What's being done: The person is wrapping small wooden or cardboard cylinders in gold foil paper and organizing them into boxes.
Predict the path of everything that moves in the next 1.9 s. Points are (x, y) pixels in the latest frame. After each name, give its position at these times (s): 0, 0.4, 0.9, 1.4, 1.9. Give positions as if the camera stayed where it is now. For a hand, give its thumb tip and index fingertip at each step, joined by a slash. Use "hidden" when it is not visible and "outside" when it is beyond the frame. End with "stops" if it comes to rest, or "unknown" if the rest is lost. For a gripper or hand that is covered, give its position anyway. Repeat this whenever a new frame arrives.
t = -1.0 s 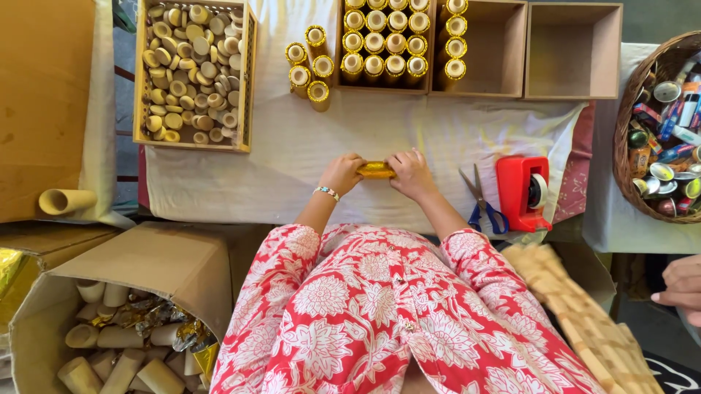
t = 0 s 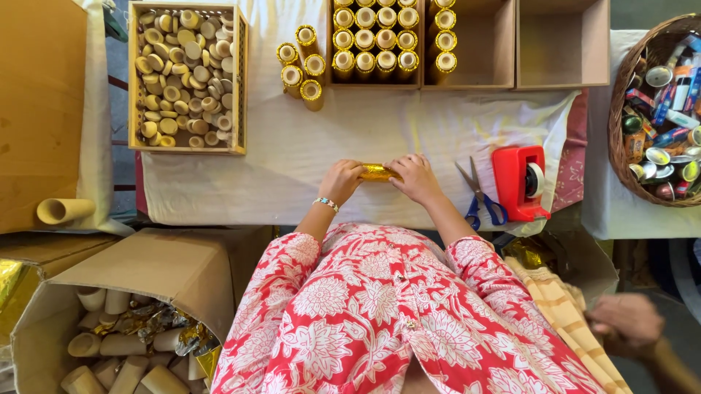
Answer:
gold foil-wrapped cylinder: (376, 172) (380, 172) (394, 171) (392, 162) (376, 173)
left hand: (361, 180)/(364, 170) (365, 185)/(369, 161) (376, 185)/(378, 152) (384, 180)/(384, 159) (366, 181)/(371, 161)
right hand: (389, 181)/(386, 165) (389, 181)/(387, 160) (425, 199)/(432, 184) (420, 210)/(432, 188) (417, 203)/(426, 187)

